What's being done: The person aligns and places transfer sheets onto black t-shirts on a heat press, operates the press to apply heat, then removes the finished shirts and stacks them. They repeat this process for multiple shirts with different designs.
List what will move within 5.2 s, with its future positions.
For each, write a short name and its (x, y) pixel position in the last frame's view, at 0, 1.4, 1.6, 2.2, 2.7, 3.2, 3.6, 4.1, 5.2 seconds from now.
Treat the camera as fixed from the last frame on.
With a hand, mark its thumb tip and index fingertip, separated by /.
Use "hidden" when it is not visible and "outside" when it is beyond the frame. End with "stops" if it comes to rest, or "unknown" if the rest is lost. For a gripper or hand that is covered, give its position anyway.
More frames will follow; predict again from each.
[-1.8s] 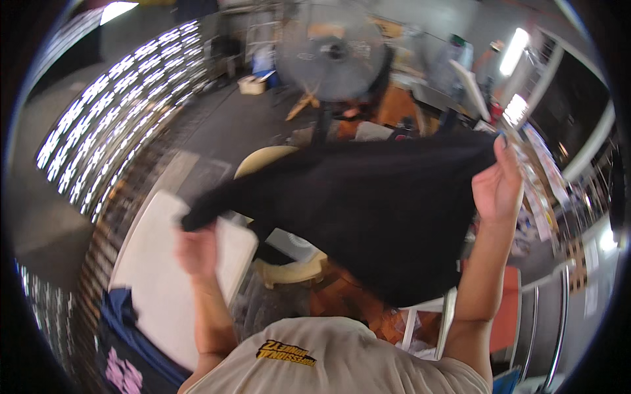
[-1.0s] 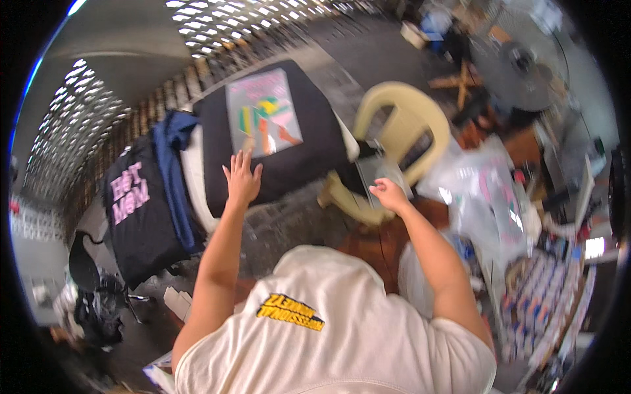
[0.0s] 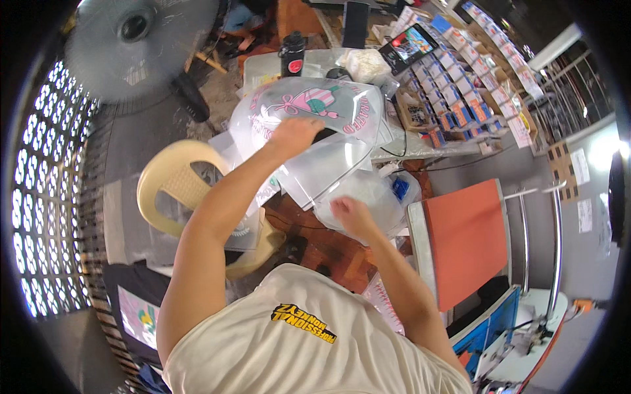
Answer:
plain black t-shirt: (323, 134) (369, 311) (374, 318) (402, 273) (436, 261) (475, 243) (447, 245) (444, 247) (445, 252)
small red square pad: hidden (462, 362) (462, 362) (462, 362) (462, 362) (462, 362) (462, 362) (462, 362) (460, 382)
left hand: (313, 129)/(317, 123) (366, 308)/(379, 307) (378, 298)/(385, 297) (398, 242)/(393, 231) (422, 175)/(427, 171) (504, 153)/(502, 145) (432, 186)/(428, 202) (409, 171)/(407, 179) (410, 169)/(409, 167)
right hand: (331, 205)/(333, 205) (364, 325)/(368, 316) (400, 334)/(405, 324) (401, 314)/(408, 310) (427, 355)/(431, 351) (520, 302)/(524, 306) (450, 304)/(437, 295) (428, 335)/(427, 326) (461, 378)/(462, 386)

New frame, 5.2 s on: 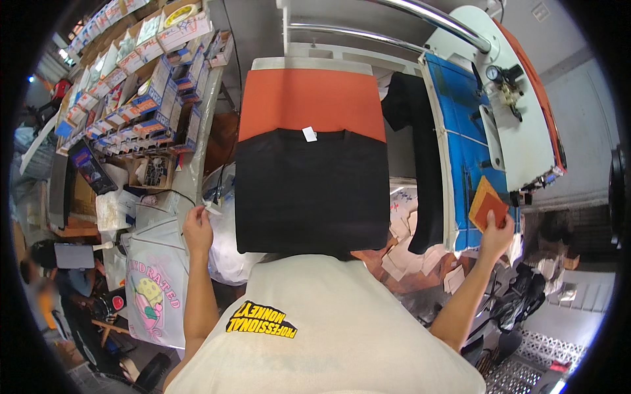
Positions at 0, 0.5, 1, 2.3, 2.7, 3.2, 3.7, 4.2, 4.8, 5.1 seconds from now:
small red square pad: (492, 212) (292, 196) (296, 199) hidden hidden hidden hidden hidden hidden hidden
small neck label transfer: hidden hidden hidden hidden hidden hidden hidden hidden (124, 35) (232, 116)
left hand: (207, 210)/(206, 207) (287, 198)/(283, 186) (289, 199)/(285, 187) (305, 137)/(305, 129) (302, 139)/(299, 133) (303, 143)/(302, 131) (311, 172)/(306, 139) (192, 76)/(189, 71) (117, 42)/(115, 43) (213, 118)/(210, 119)
right hand: (488, 211)/(499, 211) (319, 158)/(321, 154) (316, 139)/(314, 132) (330, 145)/(331, 138) (330, 141)/(330, 136) (331, 141)/(331, 131) (325, 154)/(329, 136) (378, 190)/(383, 179) (357, 175)/(358, 167) (321, 140)/(319, 132)

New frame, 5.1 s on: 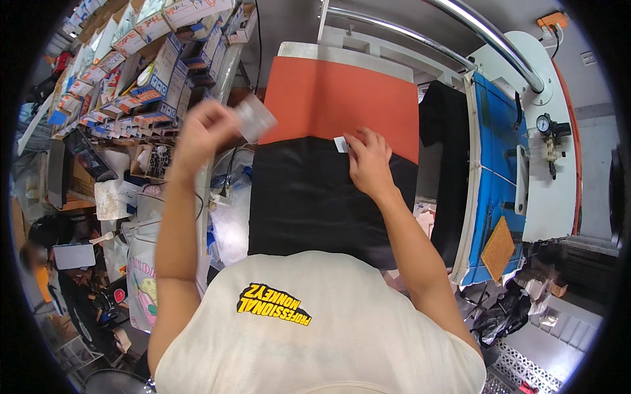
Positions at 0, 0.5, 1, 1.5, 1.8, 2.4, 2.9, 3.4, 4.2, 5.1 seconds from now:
black HOT MOM t-shirt: (451, 167) (451, 167) (451, 167) (451, 167) (451, 167) (451, 167) (451, 167) (451, 167) (451, 167) (468, 183)
small neck label transfer: (253, 118) (287, 172) (338, 174) (341, 165) (342, 164) (341, 166) (342, 164) (342, 164) hidden hidden
sliding heat press head with blue plate: (521, 172) (521, 172) (521, 172) (521, 172) (521, 172) (521, 172) (521, 172) (516, 175) (412, 135) (351, 126)
left hand: (230, 119)/(226, 120) (273, 179)/(268, 178) (325, 170)/(320, 170) (320, 178)/(332, 168) (328, 189)/(337, 173) (324, 187)/(336, 171) (322, 175)/(322, 166) (327, 175)/(327, 168) (267, 270)/(267, 269) (381, 252)/(382, 256)
right hand: (351, 152)/(350, 143) (346, 170)/(346, 161) (357, 182)/(359, 174) (350, 190)/(356, 177) (349, 189)/(354, 173) (347, 191)/(352, 174) (523, 231)/(528, 230) (530, 229)/(526, 231) (428, 224)/(505, 220) (494, 248)/(493, 249)

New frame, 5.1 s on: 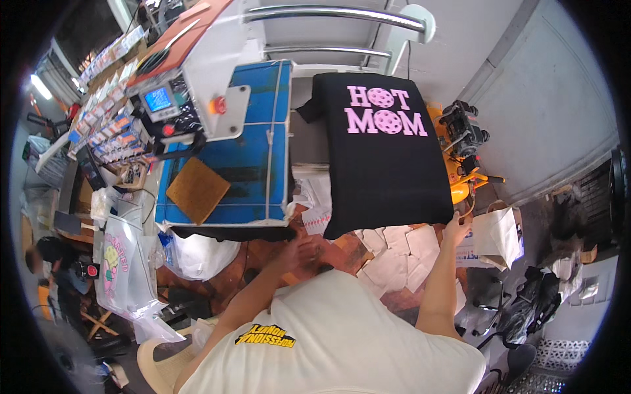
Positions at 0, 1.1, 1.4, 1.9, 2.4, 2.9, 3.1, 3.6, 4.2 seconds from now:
black HOT MOM t-shirt: (385, 153) hidden outside outside outside outside outside hidden hidden

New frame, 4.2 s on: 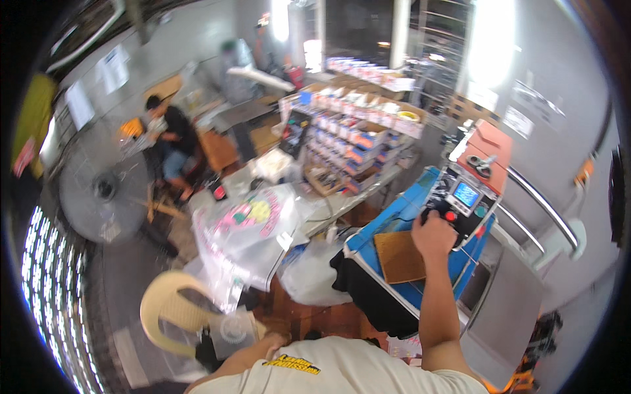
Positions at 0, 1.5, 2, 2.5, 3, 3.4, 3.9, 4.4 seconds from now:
sliding heat press head with blue plate: (444, 222) (444, 222) (444, 222) (444, 222) (464, 239) (494, 263) (528, 291) (532, 300)
left hand: (288, 345)/(286, 344) (301, 344)/(299, 347) (344, 330)/(344, 330) outside outside (423, 298)/(431, 303) (419, 229)/(420, 226) (493, 265)/(494, 268)
right hand: (421, 218)/(432, 221) (415, 228)/(430, 224) (416, 229)/(428, 225) (415, 228)/(427, 224) (444, 252)/(454, 250) (487, 287)/(497, 292) (529, 317)/(531, 327) (534, 318)/(536, 325)

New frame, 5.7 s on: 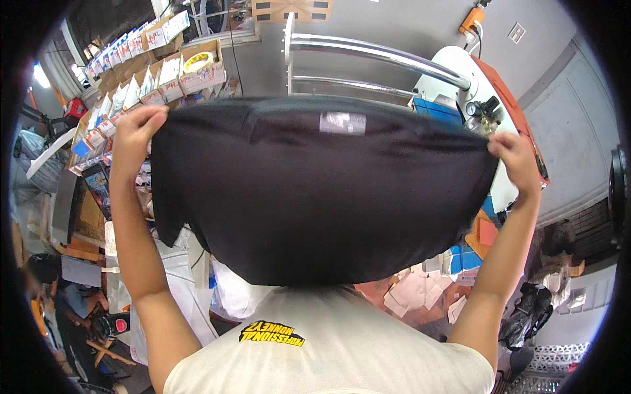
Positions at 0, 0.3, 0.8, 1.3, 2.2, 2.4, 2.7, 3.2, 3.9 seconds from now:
plain black t-shirt: (320, 192) (319, 181) (317, 188) (316, 203) (317, 213) (313, 209) (312, 212) (316, 203) (312, 201)
small neck label transfer: (342, 123) (331, 101) (319, 101) hidden hidden hidden hidden (318, 112) (318, 118)
left hand: (165, 116)/(166, 113) (223, 98)/(219, 101) (248, 104)/(242, 103) (226, 242)/(232, 242) (211, 252)/(217, 250) (217, 258)/(221, 256) (217, 257)/(223, 256) (250, 231)/(262, 241) (223, 140)/(231, 142)
right hand: (489, 147)/(487, 145) (422, 113)/(424, 116) (387, 109)/(390, 111) (404, 243)/(395, 241) (413, 257)/(406, 252) (412, 257)/(406, 254) (416, 260)/(408, 256) (380, 231)/(368, 238) (403, 159)/(395, 160)

